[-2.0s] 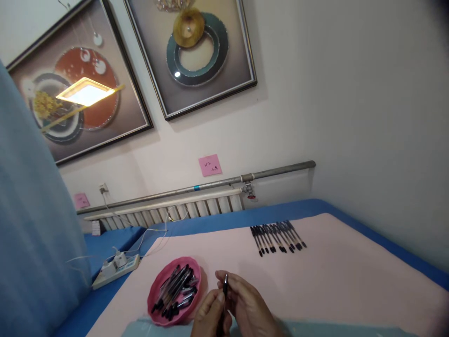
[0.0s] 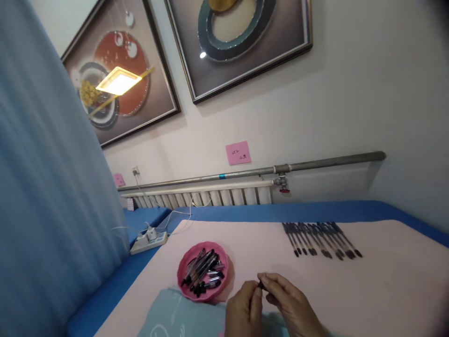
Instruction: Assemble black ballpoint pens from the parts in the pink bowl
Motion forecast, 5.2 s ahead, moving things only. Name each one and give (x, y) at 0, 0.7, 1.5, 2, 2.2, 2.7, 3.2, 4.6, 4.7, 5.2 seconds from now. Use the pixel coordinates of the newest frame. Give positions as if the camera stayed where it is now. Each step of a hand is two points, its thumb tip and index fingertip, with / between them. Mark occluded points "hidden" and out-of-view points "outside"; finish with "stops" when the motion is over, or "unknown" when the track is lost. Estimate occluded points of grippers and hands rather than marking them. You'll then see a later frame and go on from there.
black ballpoint pen: (260, 286) (201, 231) (191, 235) (194, 236) (195, 236) (216, 244) (215, 244) (209, 240) (219, 239) (276, 237)
black and clear pen cap: hidden hidden hidden hidden (216, 270) (229, 226) (224, 234) (205, 229) (215, 229) (271, 230)
left hand: (262, 286)/(266, 292) (207, 231)/(207, 235) (198, 236)/(197, 242) (201, 237)/(199, 243) (201, 237)/(200, 242) (214, 241)/(221, 250) (214, 240)/(219, 249) (209, 235)/(211, 236) (210, 236)/(213, 235) (217, 242)/(218, 241)
right hand: (261, 275)/(258, 278) (266, 267)/(267, 269) (227, 244)/(226, 246) (221, 271)/(216, 273) (222, 270)/(215, 274) (228, 227)/(232, 221) (224, 235)/(226, 225) (215, 258)/(211, 255) (226, 255)/(223, 252) (286, 247)/(282, 249)

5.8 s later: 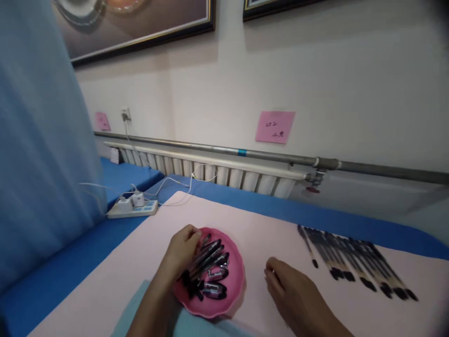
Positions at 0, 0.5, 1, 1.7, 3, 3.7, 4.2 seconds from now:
left hand: (197, 231)/(198, 238) (190, 253)/(194, 255) (190, 251)/(195, 252) (189, 249)/(195, 247) (190, 251)/(197, 246) (192, 242)/(197, 242) (195, 255)/(198, 261)
right hand: (272, 264)/(272, 272) (252, 249)/(247, 250) (245, 241)/(244, 247) stops

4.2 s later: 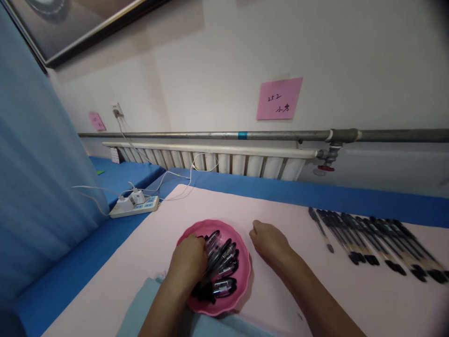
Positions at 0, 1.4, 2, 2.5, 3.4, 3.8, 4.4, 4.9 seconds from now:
clear pen barrel: hidden hidden hidden hidden hidden (201, 233) (212, 237) (223, 243)
black ink refill: hidden hidden hidden hidden hidden (206, 229) (227, 223) (249, 205)
left hand: (201, 248)/(206, 254) (200, 253)/(204, 250) (200, 249)/(202, 248) (208, 251)/(205, 249) (213, 251)/(211, 251) (203, 241)/(201, 237) (218, 242)/(215, 238) (226, 250)/(230, 245)
right hand: (255, 230)/(254, 235) (256, 229)/(254, 236) (256, 229)/(254, 236) (255, 228)/(254, 236) (255, 229)/(254, 236) (253, 224)/(252, 232) (227, 216)/(230, 223) (256, 195)/(254, 203)

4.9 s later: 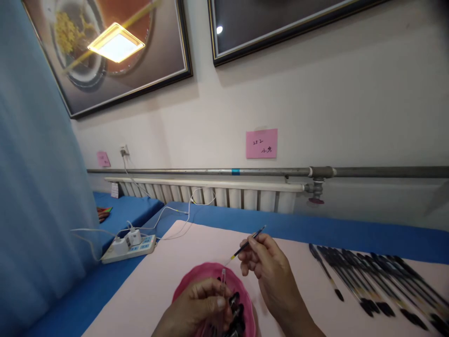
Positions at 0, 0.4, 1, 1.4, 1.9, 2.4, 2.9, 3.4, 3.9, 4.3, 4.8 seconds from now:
clear pen barrel: (221, 292) (219, 292) (219, 291) (222, 291) (183, 262) (174, 263) (183, 260) (189, 261) (191, 263) stops
black ink refill: (243, 247) (242, 248) (243, 250) (239, 254) (179, 254) (170, 257) (176, 256) (183, 256) (186, 258) stops
small black pen end plug: hidden hidden hidden hidden (184, 322) (191, 297) (198, 275) (202, 274) (204, 277) (205, 280) (208, 279)
left hand: (225, 301)/(229, 294) (226, 302)/(230, 296) (225, 297)/(230, 293) (223, 294)/(231, 293) (180, 252)/(183, 246) (171, 250)/(172, 246) (178, 253)/(177, 248) (186, 252)/(185, 249) (189, 253)/(188, 252) stops
right hand: (249, 236)/(248, 244) (247, 238)/(245, 246) (247, 238)/(249, 249) (242, 243)/(241, 253) (225, 265)/(224, 272) (189, 322)/(185, 330) (199, 275)/(201, 275) (204, 276)/(205, 281) (205, 277)/(206, 283) (204, 279)/(209, 279) (208, 281)/(208, 289)

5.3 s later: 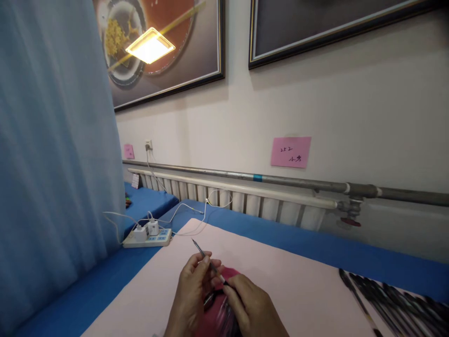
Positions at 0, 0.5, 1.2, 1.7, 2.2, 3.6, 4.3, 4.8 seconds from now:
clear pen barrel: (213, 267) (212, 266) (207, 266) (205, 267) (224, 276) (233, 292) (231, 293) (205, 270)
black ink refill: (208, 260) (206, 259) (202, 258) (201, 256) (226, 264) (235, 285) hidden hidden
small black pen end plug: (227, 284) (227, 287) (219, 288) (212, 295) hidden hidden hidden hidden
black pen tip cone: hidden hidden hidden hidden (254, 263) (244, 266) (240, 268) (210, 248)
left hand: (213, 255)/(210, 255) (212, 255)/(210, 255) (209, 255)/(206, 254) (209, 256)/(207, 255) (225, 263)/(233, 265) (237, 274)/(239, 282) (235, 271)/(236, 271) (207, 250)/(213, 254)
right hand: (226, 285)/(225, 295) (225, 289)/(225, 302) (228, 304)/(233, 322) outside (254, 261)/(251, 257) (242, 268)/(241, 262) (237, 268)/(228, 270) (250, 268)/(248, 271)

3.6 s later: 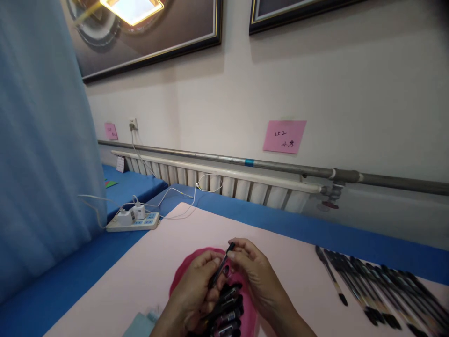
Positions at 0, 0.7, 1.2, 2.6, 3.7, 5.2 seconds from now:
clear pen barrel: (219, 271) (218, 272) (193, 252) (198, 253) (197, 268) (180, 256)
black pen tip cone: (231, 247) (227, 249) (198, 230) (204, 241) hidden (179, 230)
left hand: (224, 254)/(225, 261) (223, 252)/(224, 251) (195, 233)/(201, 237) (210, 258)/(206, 261) (194, 276)/(198, 277) (181, 235)/(187, 236)
right hand: (229, 249)/(228, 243) (224, 249)/(215, 251) (237, 248)/(234, 250) (247, 248)/(244, 248) (246, 248)/(243, 249) unknown

